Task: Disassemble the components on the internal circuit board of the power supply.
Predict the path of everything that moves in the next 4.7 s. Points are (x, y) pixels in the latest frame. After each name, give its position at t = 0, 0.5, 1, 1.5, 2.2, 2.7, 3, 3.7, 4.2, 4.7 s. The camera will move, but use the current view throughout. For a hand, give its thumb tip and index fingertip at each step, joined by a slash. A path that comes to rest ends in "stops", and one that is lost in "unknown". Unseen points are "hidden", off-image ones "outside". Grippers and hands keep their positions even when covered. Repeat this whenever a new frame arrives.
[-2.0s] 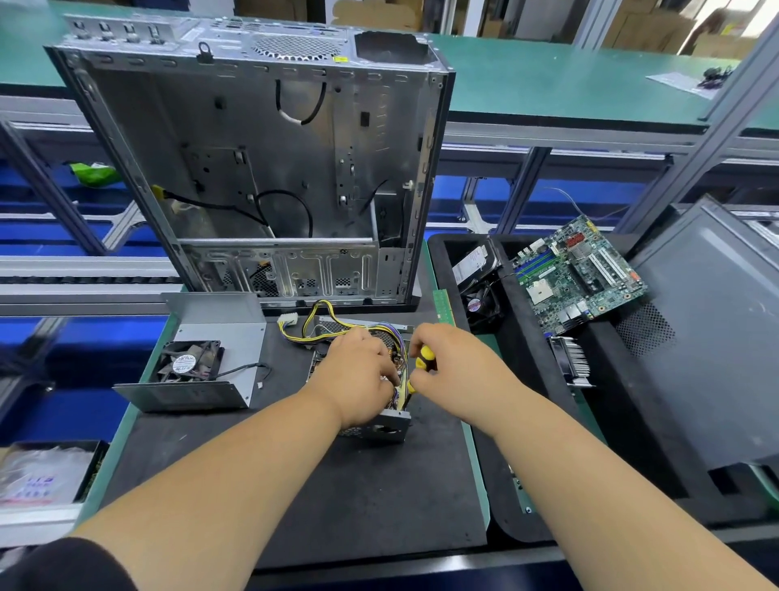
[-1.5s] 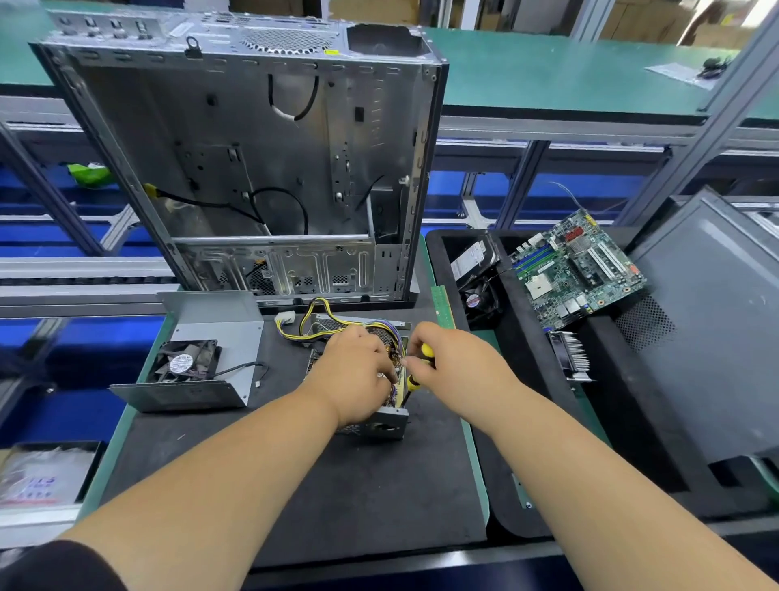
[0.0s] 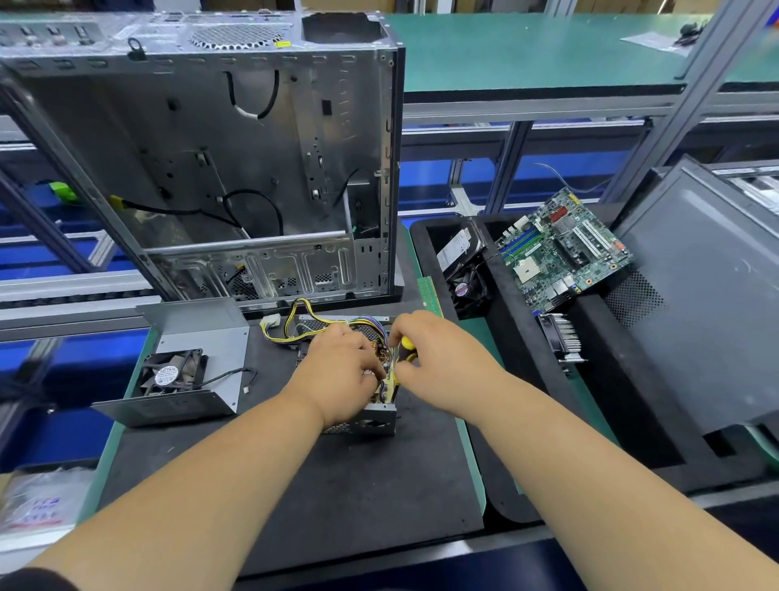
yellow and black screwdriver: (404, 352) (422, 351) (505, 315) (595, 320) (476, 313) (373, 361) (365, 403) (422, 330) (403, 339) (398, 391)
open power supply with circuit board and wires: (358, 383) (361, 381) (349, 373) (349, 373) (360, 380) (344, 378) (334, 377) (373, 370) (377, 371) (383, 376)
left hand: (368, 373)/(384, 375) (369, 371)/(389, 358) (438, 355)/(434, 358) (512, 379)/(521, 375) (351, 343)/(362, 327) (333, 335)/(333, 306) (324, 339)/(334, 309) (339, 359)/(329, 345) (353, 412)/(360, 369) (377, 441)/(378, 373)
right hand: (395, 358)/(393, 345) (411, 332)/(427, 340) (518, 285)/(525, 308) (613, 296)/(614, 314) (480, 295)/(487, 306) (361, 376)/(356, 365) (352, 411)/(345, 397) (443, 330)/(420, 322) (402, 331)/(402, 328) (392, 381)/(395, 378)

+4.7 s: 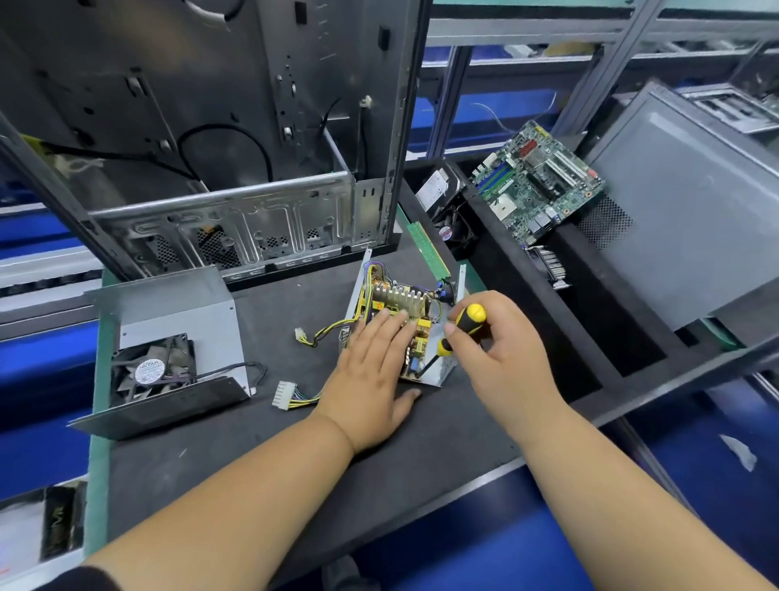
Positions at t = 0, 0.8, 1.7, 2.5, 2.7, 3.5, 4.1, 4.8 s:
yellow and black screwdriver: (456, 334) (445, 342) (442, 342) (444, 335) (444, 338) (446, 335) stops
left hand: (416, 392)/(406, 323) (415, 371)/(408, 318) stops
right hand: (448, 325)/(450, 322) (432, 333)/(445, 326) (429, 321)/(444, 326) (432, 319)/(440, 308) (444, 329)/(438, 319) (425, 312)/(445, 322) (435, 326)/(443, 325) (422, 313)/(446, 323)

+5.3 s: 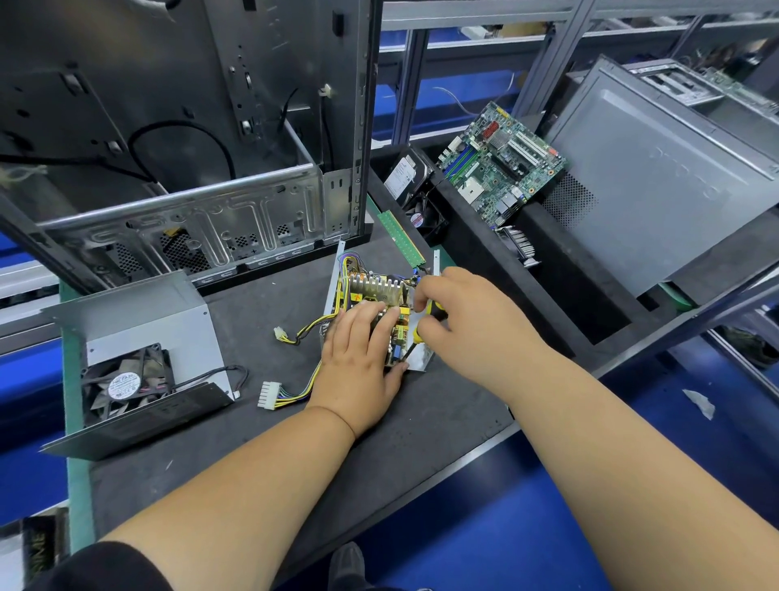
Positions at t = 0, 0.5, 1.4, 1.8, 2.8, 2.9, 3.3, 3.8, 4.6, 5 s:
yellow and black screwdriver: (428, 318) (427, 319) (427, 326) (427, 323) (426, 322) (427, 320) (430, 321) (430, 309) (434, 318) (445, 309)
left hand: (398, 361)/(388, 307) (399, 362)/(389, 306) (399, 363)/(389, 308) (398, 365)/(389, 308) (400, 364)/(390, 308) (400, 364)/(390, 309) (402, 365)/(392, 308) (408, 374)/(391, 307) (404, 373)/(382, 321) (405, 373)/(385, 355)
right hand: (421, 309)/(419, 306) (425, 311)/(418, 294) (412, 319)/(426, 316) (417, 318)/(427, 302) (417, 318)/(427, 306) (403, 310)/(429, 307) (426, 319)/(423, 298) (415, 311)/(417, 294) (434, 321)/(428, 317) (445, 313)/(439, 308)

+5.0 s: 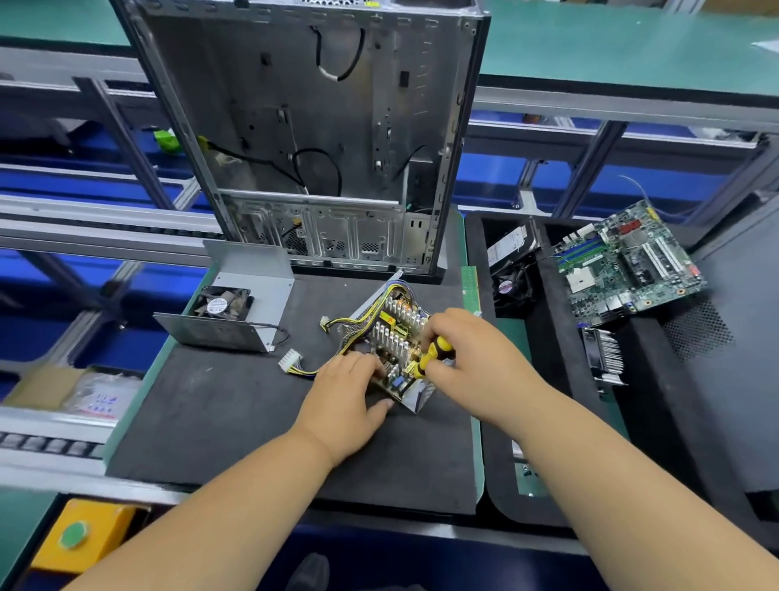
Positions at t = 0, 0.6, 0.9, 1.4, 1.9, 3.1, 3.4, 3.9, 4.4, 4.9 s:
yellow and black screwdriver: (430, 355) (505, 307) (611, 302) (644, 323) (591, 304) (509, 324) (498, 328) (497, 325) (498, 324) (492, 330)
open power supply with circuit board and wires: (393, 342) (425, 335) (425, 335) (412, 335) (420, 344) (404, 350) stops
left hand: (391, 401)/(383, 377) (418, 338)/(421, 342) (503, 348)/(499, 363) (489, 343)/(438, 278) (448, 373)/(400, 278) (439, 347)/(446, 282) (448, 347)/(450, 290) (457, 344)/(446, 297) (453, 341)/(447, 298) (451, 341)/(445, 299)
right hand: (429, 358)/(424, 350) (524, 306)/(522, 300) (634, 295)/(633, 296) (672, 315)/(668, 317) (608, 293)/(603, 295) (514, 316)/(516, 320) (496, 323)/(500, 325) (491, 322)/(499, 326) (491, 322)/(498, 324) (483, 310)/(504, 317)

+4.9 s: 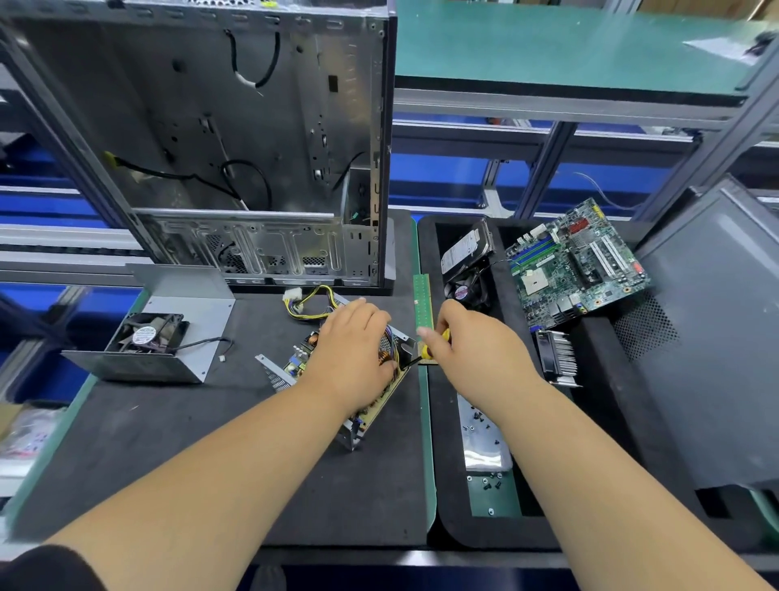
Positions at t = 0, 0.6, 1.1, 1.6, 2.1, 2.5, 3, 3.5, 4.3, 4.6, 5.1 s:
yellow and black screwdriver: (433, 346) (423, 348) (428, 343) (429, 340) (425, 337) (424, 332) (423, 332) (429, 334) stops
right hand: (422, 325)/(445, 331) (416, 329)/(431, 322) (434, 346)/(422, 344) (419, 332)/(437, 321) (414, 315)/(430, 321) (412, 325)/(430, 328) (420, 336)/(420, 325) (424, 332)/(426, 323) (416, 322)/(436, 336) (428, 333)/(429, 321) (429, 336)/(428, 322)

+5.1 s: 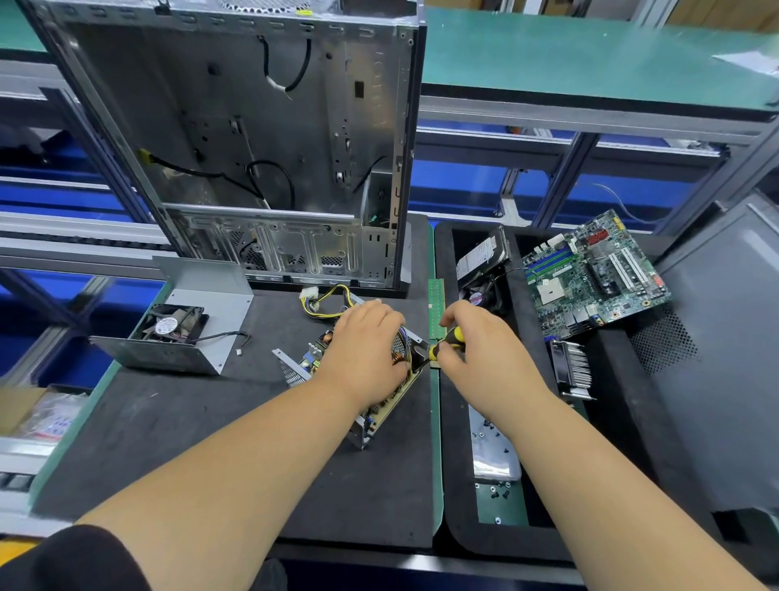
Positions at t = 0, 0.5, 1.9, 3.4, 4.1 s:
yellow and black screwdriver: (446, 342) (448, 342) (448, 348) (492, 352) (610, 379)
left hand: (409, 360)/(403, 318) (408, 361)/(402, 318) (410, 360)/(403, 316) (421, 370)/(410, 300) (500, 390)/(483, 405)
right hand: (443, 339)/(443, 325) (440, 335)/(448, 322) (434, 335)/(451, 336) (495, 345)/(503, 351) (621, 367)/(629, 376)

